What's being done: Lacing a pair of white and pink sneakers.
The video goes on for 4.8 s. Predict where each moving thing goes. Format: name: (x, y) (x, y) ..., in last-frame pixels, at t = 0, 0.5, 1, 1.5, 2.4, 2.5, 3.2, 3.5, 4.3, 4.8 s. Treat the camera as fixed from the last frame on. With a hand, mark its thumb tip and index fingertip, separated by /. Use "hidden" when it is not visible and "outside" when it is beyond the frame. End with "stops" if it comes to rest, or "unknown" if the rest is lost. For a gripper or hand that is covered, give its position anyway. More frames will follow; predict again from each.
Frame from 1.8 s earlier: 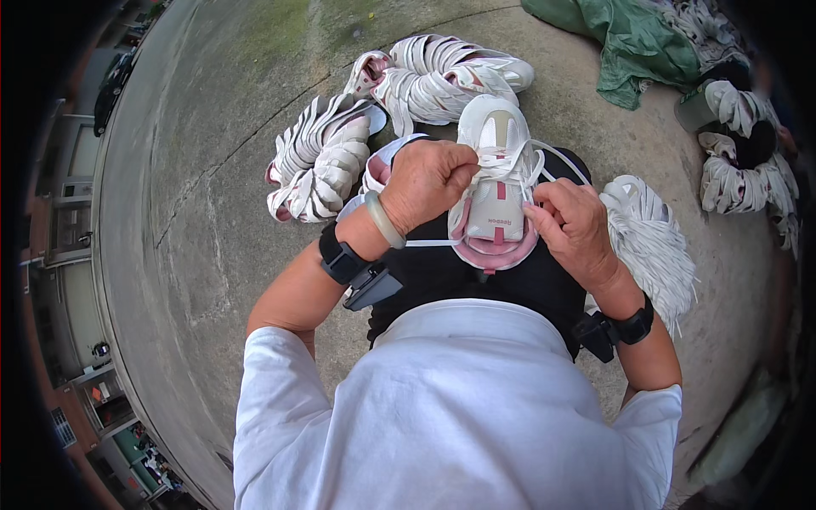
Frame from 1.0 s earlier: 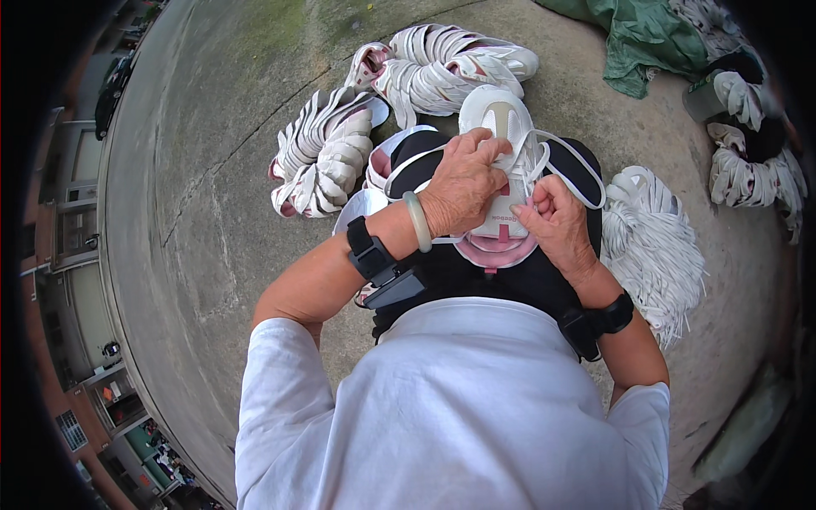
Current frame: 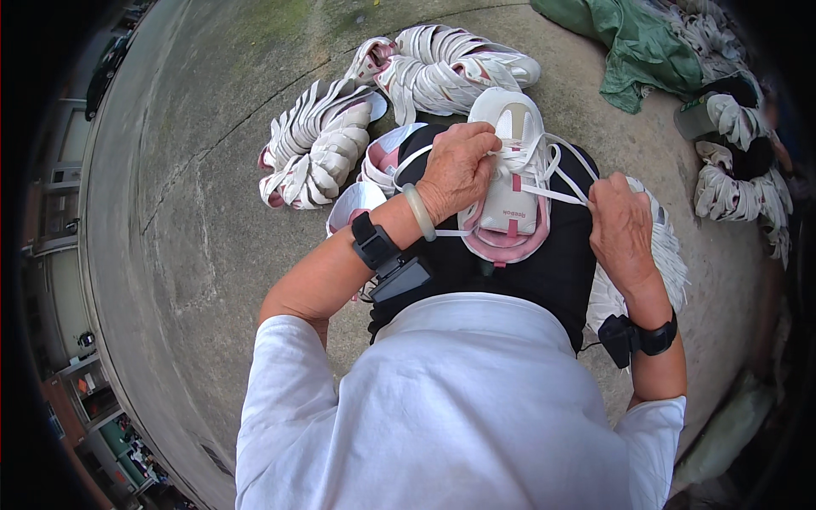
white and pink sneaker: (509, 176) (514, 175) (509, 174) (506, 173) (509, 174) (510, 175) (512, 176) (511, 178) (513, 175) (532, 182)
white flat shoelace: (515, 157) (518, 157) (516, 159) (506, 160) (526, 160) (526, 162) (504, 168) (502, 170) (516, 167) (529, 170)
left hand: (487, 160)/(495, 148) (482, 154)/(494, 141) (372, 87)/(388, 81) (476, 173)/(481, 167) (517, 191)/(521, 181) (516, 192)/(522, 181) (314, 224)/(311, 219) (290, 244)/(286, 240) (417, 213)/(408, 217) (425, 160)/(428, 169)
right hand: (599, 203)/(599, 204) (553, 207)/(559, 194) (536, 196)/(533, 187) (707, 304)/(709, 301) (535, 201)/(535, 180) (540, 196)/(536, 177) (527, 219)/(561, 180) (532, 209)/(562, 169) (545, 183)/(555, 160) (610, 80)/(558, 65)

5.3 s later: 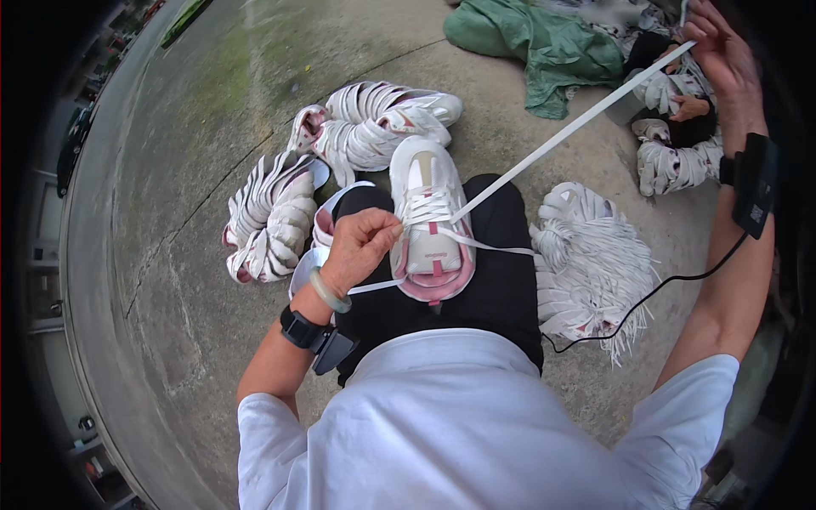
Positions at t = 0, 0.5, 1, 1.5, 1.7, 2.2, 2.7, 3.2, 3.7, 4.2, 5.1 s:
left hand: (398, 231)/(398, 236) (399, 257)/(398, 247) (413, 264)/(415, 241) (406, 250)/(417, 233) (404, 250)/(416, 235) (412, 245)/(417, 233) (425, 239)/(419, 237) (282, 248)/(276, 251) (393, 245)/(398, 227) (241, 270)/(240, 263) (179, 288)/(183, 295)

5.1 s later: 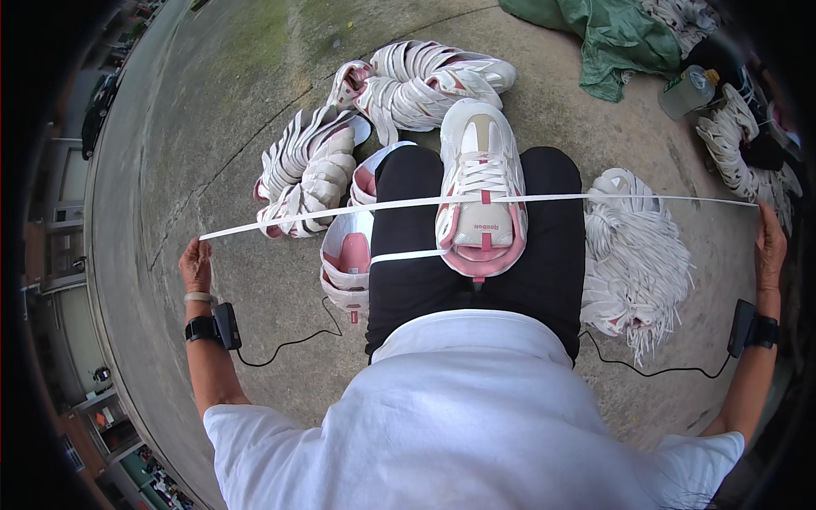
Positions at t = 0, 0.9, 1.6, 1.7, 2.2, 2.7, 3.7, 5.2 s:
left hand: (206, 239)/(210, 246) (427, 149)/(425, 162) (433, 193)/(441, 197) (430, 197)/(437, 201) (431, 204)/(435, 212) (428, 205)/(434, 213) (451, 198)/(454, 208) (459, 207)/(463, 192)
right hand: (759, 213)/(760, 200) (519, 171)/(514, 170) (515, 198)/(519, 191) (524, 191)/(528, 183) (518, 196)/(526, 183) (516, 196)/(524, 182) (504, 223)/(532, 217) (490, 218)/(493, 217)

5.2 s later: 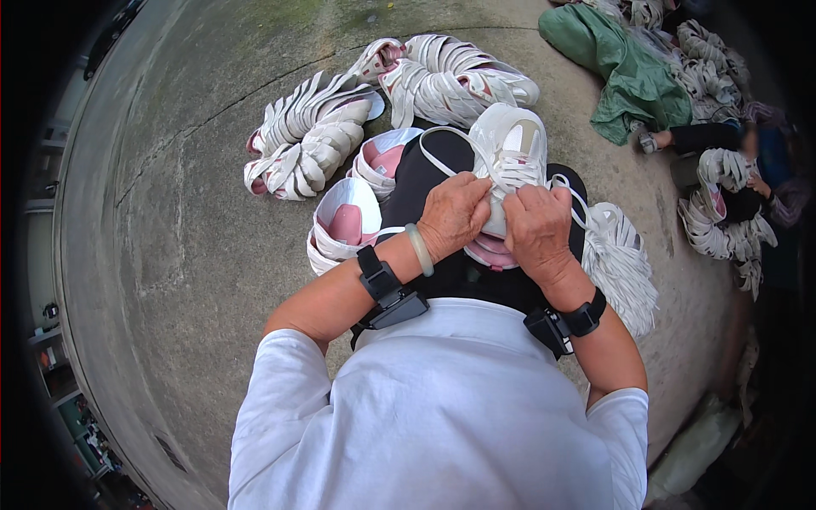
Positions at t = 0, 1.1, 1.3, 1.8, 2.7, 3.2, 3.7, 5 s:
white and pink sneaker: (507, 186) (499, 186) (498, 185) (498, 186) (488, 185) (488, 186) (498, 188) (497, 188)
white flat shoelace: (514, 173) (512, 179) (513, 178) (530, 178) (530, 179) (492, 178) (509, 183) (522, 183)
left hand: (485, 197)/(491, 184) (479, 174)/(482, 178) (487, 173)/(493, 184) (516, 205)/(524, 194) (515, 205)/(521, 195) (277, 231)/(276, 225) (462, 216)/(462, 199) (255, 163)/(245, 176)
right hand: (514, 214)/(517, 214) (546, 240)/(550, 224) (553, 249)/(556, 246) (523, 251)/(549, 212) (526, 220)/(530, 195) (514, 231)/(530, 198) (521, 260)/(538, 240) (708, 233)/(706, 241)

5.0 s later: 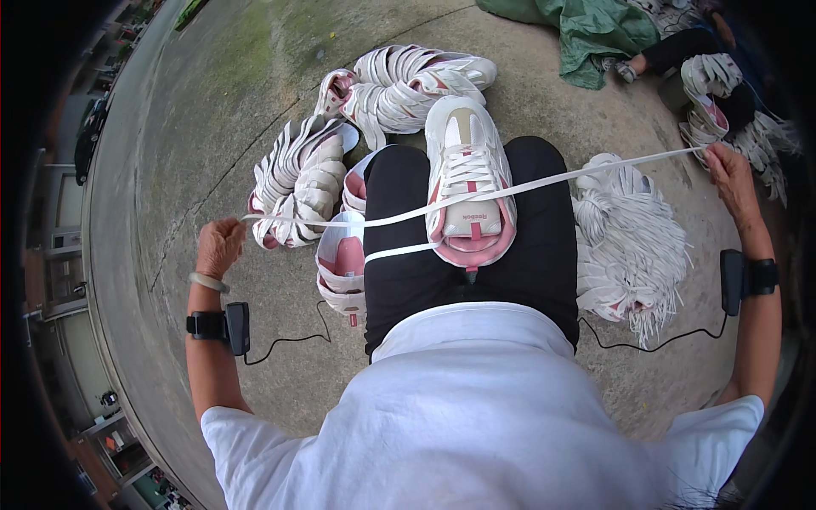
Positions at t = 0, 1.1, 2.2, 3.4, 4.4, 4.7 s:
white flat shoelace: (468, 176) (470, 173) (470, 170) (473, 172) (496, 169) (469, 179)
left hand: (247, 230)/(243, 243) (412, 191)/(417, 198) (447, 195)/(440, 207) (422, 174)/(430, 177) (493, 205)/(496, 194) (385, 241)/(385, 238)
right hand: (706, 154)/(707, 165) (514, 184)/(511, 194) (475, 218)/(473, 213) (625, 272)/(625, 269) (504, 201)/(501, 187) (503, 222)/(505, 193)

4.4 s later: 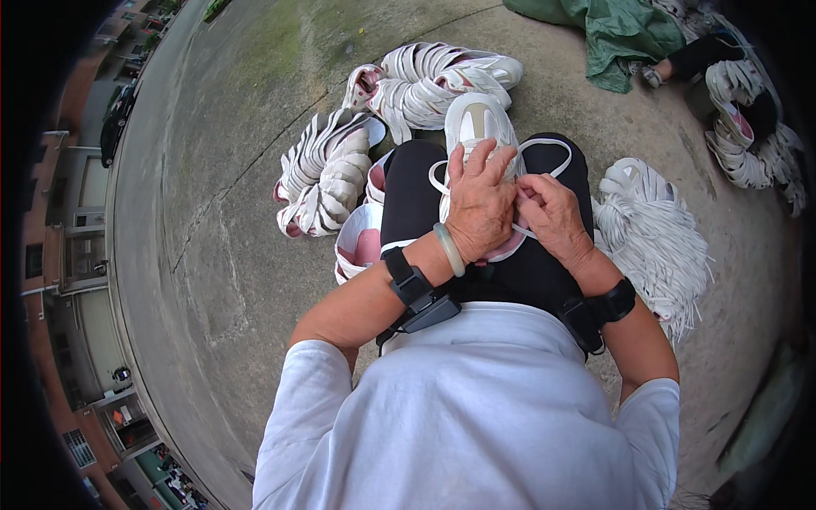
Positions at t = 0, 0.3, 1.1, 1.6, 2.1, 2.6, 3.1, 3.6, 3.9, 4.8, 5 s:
white flat shoelace: (513, 166) (485, 175) (484, 175) (483, 176) (479, 172) (482, 166) (483, 166) (483, 166) (485, 174) stops
left hand: (508, 202)/(512, 191) (399, 232)/(400, 230) (448, 173)/(446, 157) (449, 193)/(449, 192) (499, 228)/(507, 220) (501, 222)/(508, 208) (502, 215)/(509, 207) (506, 208)/(510, 217) (417, 243)/(421, 251) (395, 221)/(399, 210) (366, 233)/(371, 216)
right hand: (520, 198)/(518, 184) (518, 219)/(521, 191) (561, 246)/(564, 243) (649, 249)/(649, 242) (655, 182)/(652, 188) (529, 188)/(524, 199) (519, 192)/(522, 196) (523, 191)/(522, 195) (546, 179)/(540, 180) (541, 181)/(537, 194) (558, 175)/(554, 185)

